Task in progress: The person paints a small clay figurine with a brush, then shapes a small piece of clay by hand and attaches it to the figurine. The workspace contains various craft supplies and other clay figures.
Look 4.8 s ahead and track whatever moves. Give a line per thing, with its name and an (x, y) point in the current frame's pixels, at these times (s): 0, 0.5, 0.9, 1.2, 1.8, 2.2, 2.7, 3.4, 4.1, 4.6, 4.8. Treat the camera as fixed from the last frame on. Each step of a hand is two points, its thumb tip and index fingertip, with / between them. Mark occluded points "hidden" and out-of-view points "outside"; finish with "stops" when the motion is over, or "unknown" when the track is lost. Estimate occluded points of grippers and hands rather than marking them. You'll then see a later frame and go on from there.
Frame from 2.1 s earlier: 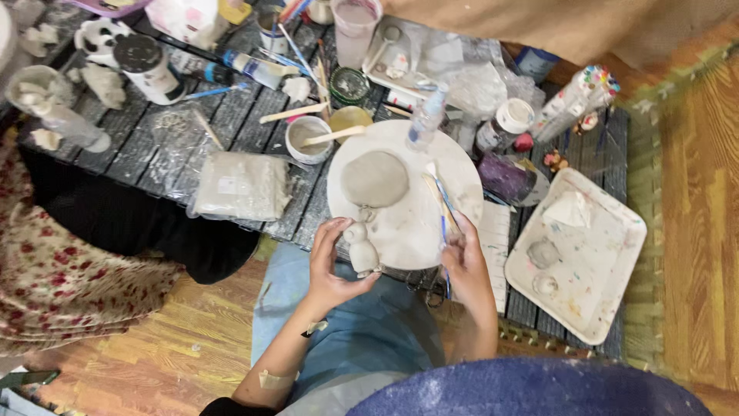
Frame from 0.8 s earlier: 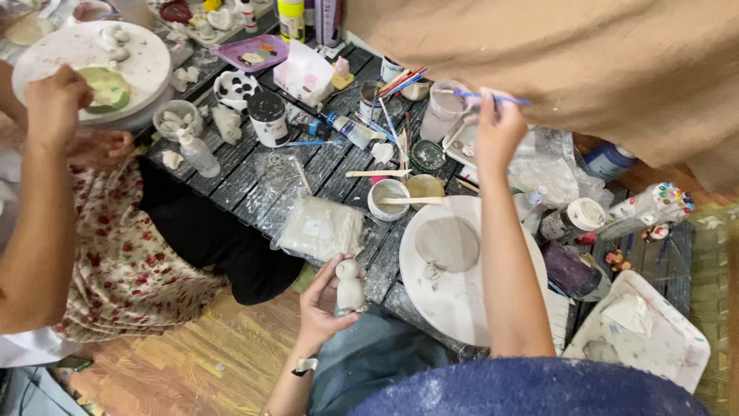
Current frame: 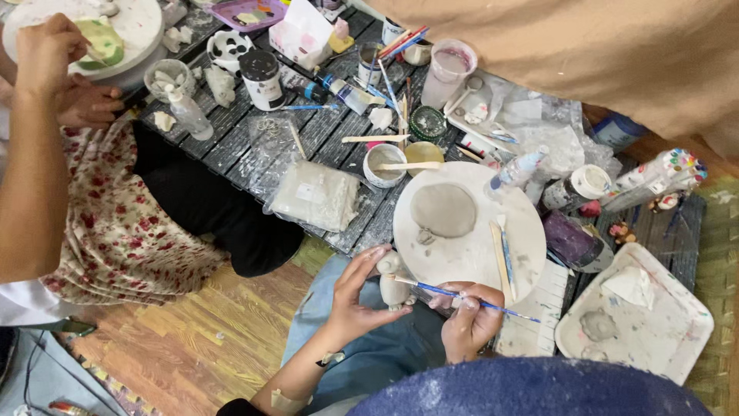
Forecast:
small gray clay figurine: (393, 281) (407, 295) (413, 300) (417, 304) (416, 301) (414, 300) (410, 297) stops
blue-handled paintbrush: (462, 297) (490, 311) (495, 318) (495, 319) (486, 329) (474, 336) (449, 342) (456, 341) (480, 340) (464, 338) (459, 341)
left hand: (409, 310)/(384, 248) (420, 324)/(400, 263) (423, 327)/(406, 267) (426, 333)/(414, 273) (424, 331)/(412, 272) (425, 328)/(410, 271) (422, 320)/(404, 269) (423, 319)/(402, 267) (423, 325)/(409, 268) (425, 323)/(407, 269) (423, 319)/(405, 266)
right hand: (471, 301)/(470, 289) (502, 313)/(493, 303) (501, 322)/(494, 312) (502, 318)/(495, 309) (490, 327)/(487, 320) (473, 335)/(472, 324) (458, 353)/(465, 343) (461, 344)/(464, 332) (489, 343)/(488, 331) (464, 344)/(474, 332) (460, 345)/(465, 333)

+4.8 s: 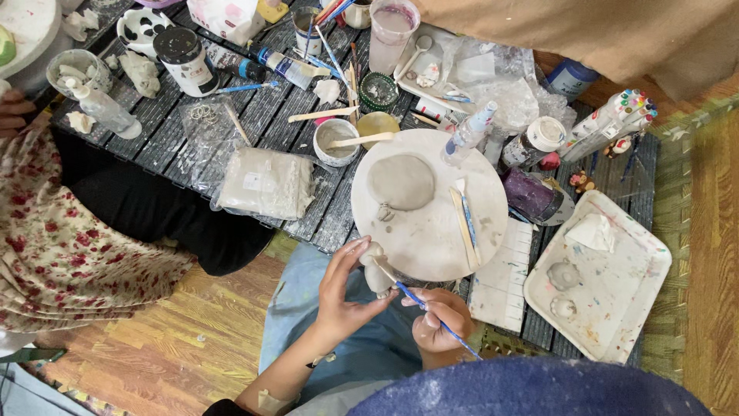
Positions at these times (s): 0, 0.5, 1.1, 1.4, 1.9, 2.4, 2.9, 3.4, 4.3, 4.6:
small gray clay figurine: (376, 270) (378, 269) (378, 270) (377, 268) (382, 276) (388, 281) (393, 275) stops
blue-handled paintbrush: (428, 310) (422, 311) (423, 311) (437, 321) (458, 305) (468, 313) (445, 318) (475, 282) (464, 301) (453, 294)
left hand: (392, 293)/(367, 242) (393, 292)/(369, 243) (394, 293)/(370, 244) (391, 293)/(368, 243) (396, 298)/(370, 252) (397, 314)/(378, 251) (397, 303)/(391, 252) (398, 299)/(384, 241) (398, 300)/(384, 248) (399, 299)/(387, 250)
right hand: (429, 314)/(434, 301) (423, 316)/(427, 306) (425, 316)/(426, 307) (433, 323)/(429, 307) (459, 299)/(453, 290) (474, 311)/(465, 297) (452, 323)/(446, 310) (481, 277)/(478, 278) (464, 294)/(470, 285) (452, 288)/(454, 281)

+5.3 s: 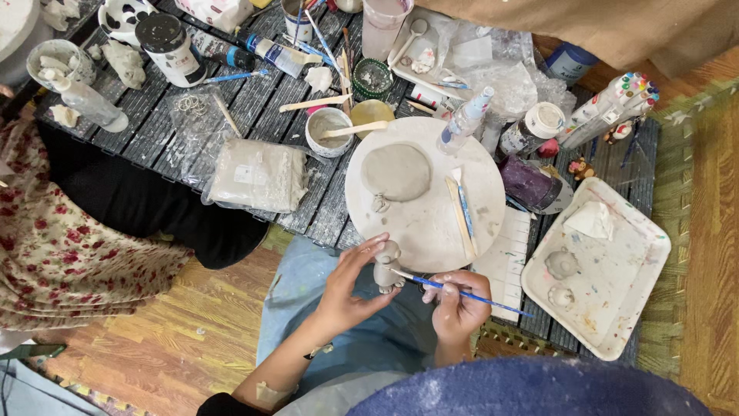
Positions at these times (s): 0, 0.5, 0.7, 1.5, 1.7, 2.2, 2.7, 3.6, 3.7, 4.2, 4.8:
blue-handled paintbrush: (461, 294) (463, 286) (477, 287) (483, 268) (472, 270) (476, 275) (475, 256) (471, 284) (485, 287) (498, 281) (493, 265)
right hand: (451, 282)/(453, 274) (452, 274)/(454, 269) (468, 275)/(467, 270) (474, 253)/(474, 246) (462, 256)/(462, 249) (474, 265)/(474, 253) (477, 243)/(469, 238) (466, 275)/(464, 268) (474, 278)/(472, 269) (493, 273)/(488, 266) (493, 254)/(483, 249)

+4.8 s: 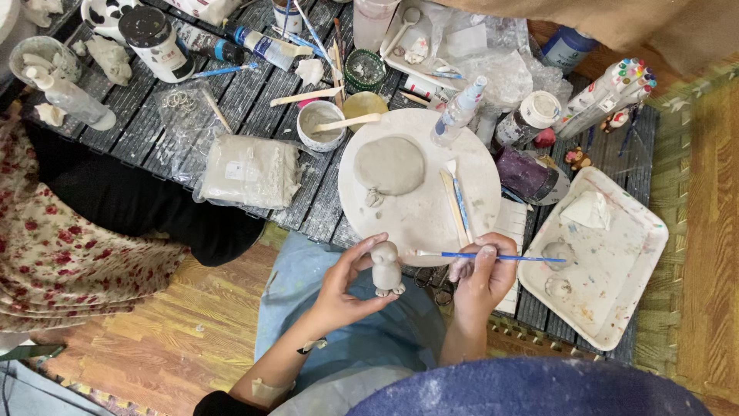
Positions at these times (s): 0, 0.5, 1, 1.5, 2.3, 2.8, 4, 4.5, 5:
small gray clay figurine: (387, 268) (387, 272) (387, 273) (381, 261) (380, 257) (386, 264) (372, 258) (349, 246) (305, 230)
blue-handled paintbrush: (488, 257) (471, 280) (487, 277) (468, 295) (473, 290) (417, 257) (384, 296) (429, 248) (390, 217)
left hand: (394, 297)/(375, 240) (395, 304)/(374, 238) (393, 306)/(374, 237) (391, 293)/(365, 229) (394, 282)/(366, 229) (392, 291)/(375, 239) (386, 285)/(354, 225) (367, 270)/(309, 213) (329, 253)/(273, 205)
right hand: (488, 246)/(478, 240) (463, 273)/(462, 264) (479, 273)/(476, 260) (468, 292)/(461, 277) (474, 282)/(468, 271) (390, 259)/(413, 249) (385, 281)/(398, 278) (423, 247)/(427, 239) (406, 208)/(406, 187)

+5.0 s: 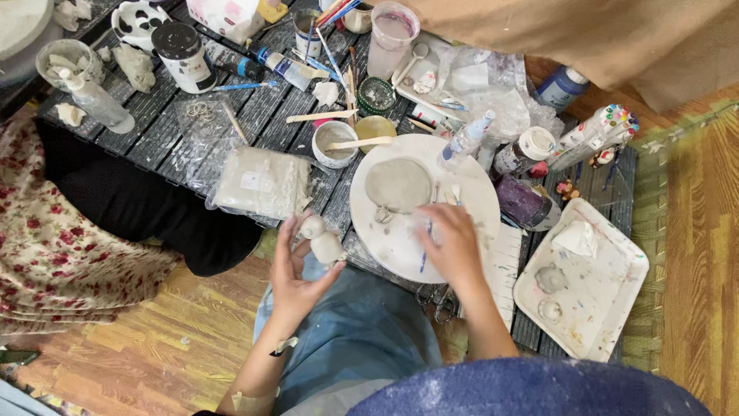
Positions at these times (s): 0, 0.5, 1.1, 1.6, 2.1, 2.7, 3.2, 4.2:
small gray clay figurine: (322, 240) (319, 242) (354, 248) (349, 240) (338, 239) (338, 242) (343, 240) (365, 256)
blue-handled paintbrush: (430, 228) (449, 220) stops
small scrap of gray clay: (382, 215) (384, 223) (382, 261) (380, 298) (381, 305) (397, 280) (417, 251) (419, 249)
left hand: (342, 264)/(294, 214) (339, 266)/(287, 215) (373, 273)/(326, 224) (365, 264)/(316, 214) (354, 264)/(303, 212) (353, 266)/(300, 214) (357, 264)/(306, 212) (374, 282)/(340, 217)
right hand: (417, 227)/(419, 206) (386, 230)/(387, 218) (431, 168)/(455, 143) (444, 180)/(485, 145) (378, 312)/(375, 305) (443, 262)/(449, 250) (405, 251)/(419, 253) (447, 189)/(479, 160)

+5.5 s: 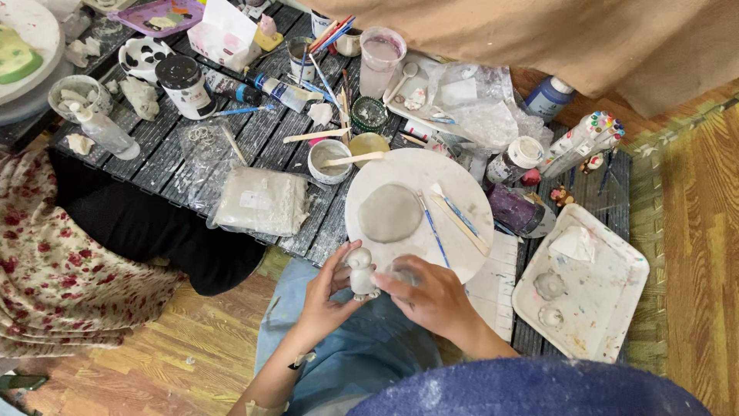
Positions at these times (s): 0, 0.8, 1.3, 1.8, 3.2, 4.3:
small gray clay figurine: (361, 274) (358, 276) (371, 290) (368, 284) (375, 292) (371, 285)
left hand: (370, 297)/(349, 244) (369, 301)/(346, 261) (379, 316)/(351, 255) (376, 311)/(348, 251) (381, 320)/(356, 254) (377, 313)/(347, 249)
right hand: (392, 288)/(381, 279) (456, 157)/(491, 126) (384, 293)/(382, 266) (391, 298)/(387, 277) (389, 301)/(392, 290) (393, 311)/(393, 288)

